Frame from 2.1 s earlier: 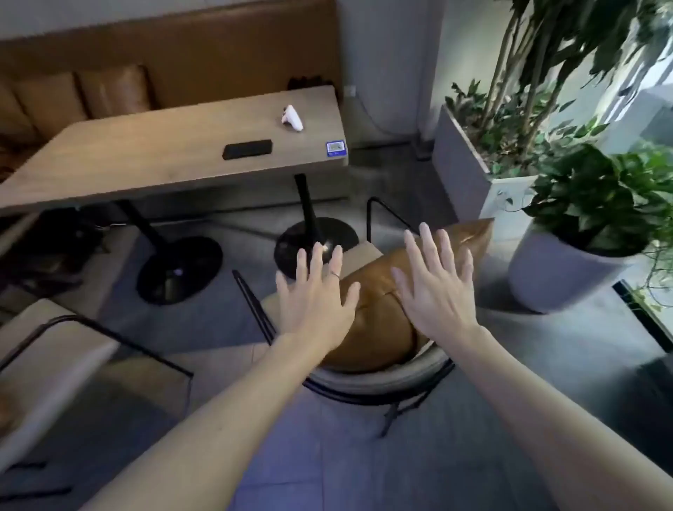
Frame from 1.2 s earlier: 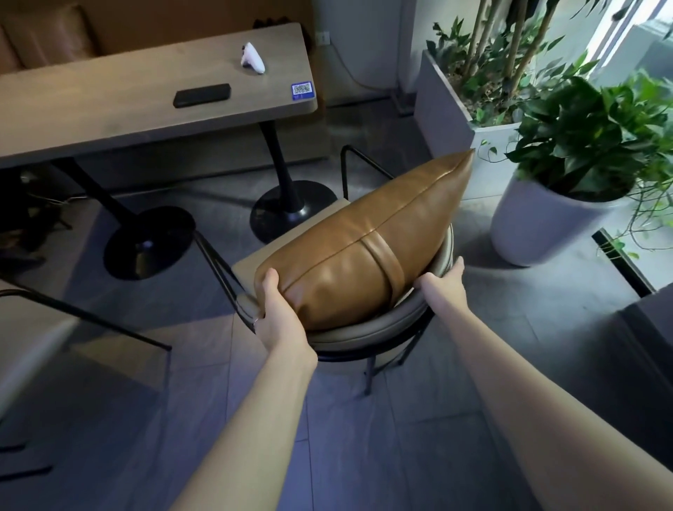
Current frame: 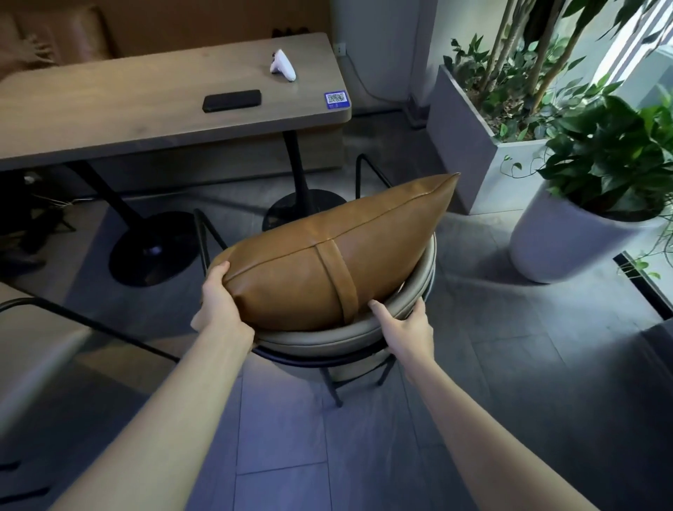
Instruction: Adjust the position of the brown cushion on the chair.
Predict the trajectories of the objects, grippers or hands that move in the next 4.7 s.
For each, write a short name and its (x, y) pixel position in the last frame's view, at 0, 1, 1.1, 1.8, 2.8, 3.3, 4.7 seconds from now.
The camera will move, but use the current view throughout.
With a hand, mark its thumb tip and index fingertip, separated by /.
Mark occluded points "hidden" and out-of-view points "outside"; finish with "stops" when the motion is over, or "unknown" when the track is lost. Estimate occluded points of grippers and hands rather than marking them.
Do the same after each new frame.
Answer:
brown leather cushion: (334, 260) (299, 236) (292, 229) (273, 215) (247, 187) (238, 173) (248, 191)
grey padded chair with black metal frame: (326, 329) (287, 299) (279, 292) (277, 277) (246, 239) (252, 232) (273, 257)
left hand: (231, 257)/(215, 300) (209, 225)/(199, 253) (201, 217)/(192, 243) (249, 224)/(214, 262) (210, 196)/(189, 227) (289, 187)/(257, 128) (340, 182)/(312, 137)
right hand: (371, 300)/(414, 296) (336, 274)/(375, 275) (325, 268)/(367, 271) (307, 263)/(371, 262) (264, 229)/(337, 237) (319, 228)/(361, 234) (319, 207)/(360, 203)

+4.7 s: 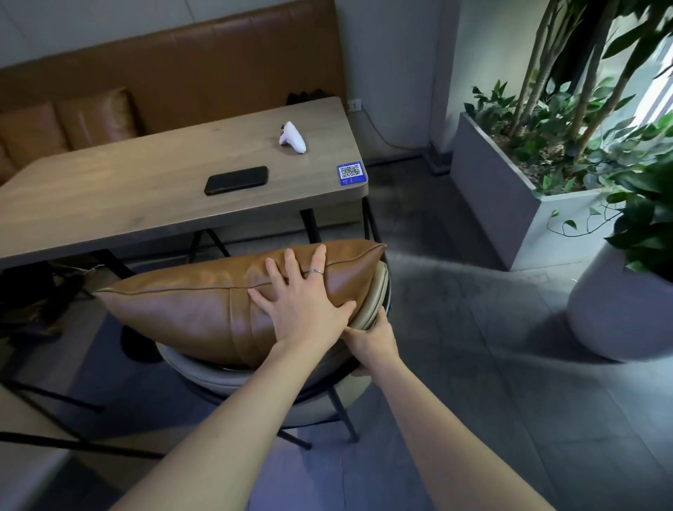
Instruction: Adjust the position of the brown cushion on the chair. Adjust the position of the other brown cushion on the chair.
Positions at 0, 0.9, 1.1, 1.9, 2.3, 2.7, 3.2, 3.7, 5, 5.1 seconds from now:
brown leather cushion: (242, 300) (239, 305) (240, 304) (325, 269) stops
grey padded chair with black metal frame: (279, 363) (275, 370) (280, 368) (318, 329) stops
grey padded chair with black metal frame: (29, 453) (29, 453) (29, 453) (29, 453) (29, 453) (29, 453) (29, 453) (43, 488) (102, 454) (109, 445)
left hand: (355, 294)/(317, 239) (355, 297)/(318, 243) (346, 306)/(316, 245) outside unknown
right hand: (329, 323)/(382, 304) (335, 326)/(384, 306) (330, 327)/(382, 307) outside unknown

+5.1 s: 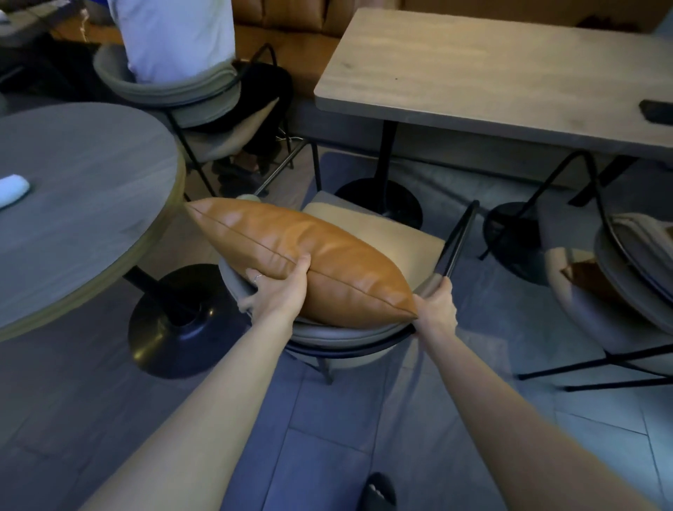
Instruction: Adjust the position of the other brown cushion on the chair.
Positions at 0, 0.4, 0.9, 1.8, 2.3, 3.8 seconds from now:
brown leather cushion: (305, 261) (361, 232) (374, 233) (398, 218) (406, 216) (408, 215)
grey padded chair with black metal frame: (342, 306) (366, 297) (368, 292) (396, 281) (400, 277) (417, 290)
left hand: (303, 251)/(244, 270) (377, 217)/(310, 237) (325, 212)/(278, 236) (318, 191)/(295, 210) (322, 193)/(303, 209) (319, 192)/(310, 198)
right hand: (402, 291)/(441, 278) (448, 268)/(473, 263) (378, 271)/(436, 290) (373, 262)/(423, 274) (385, 260)/(425, 265) (321, 258)/(324, 245)

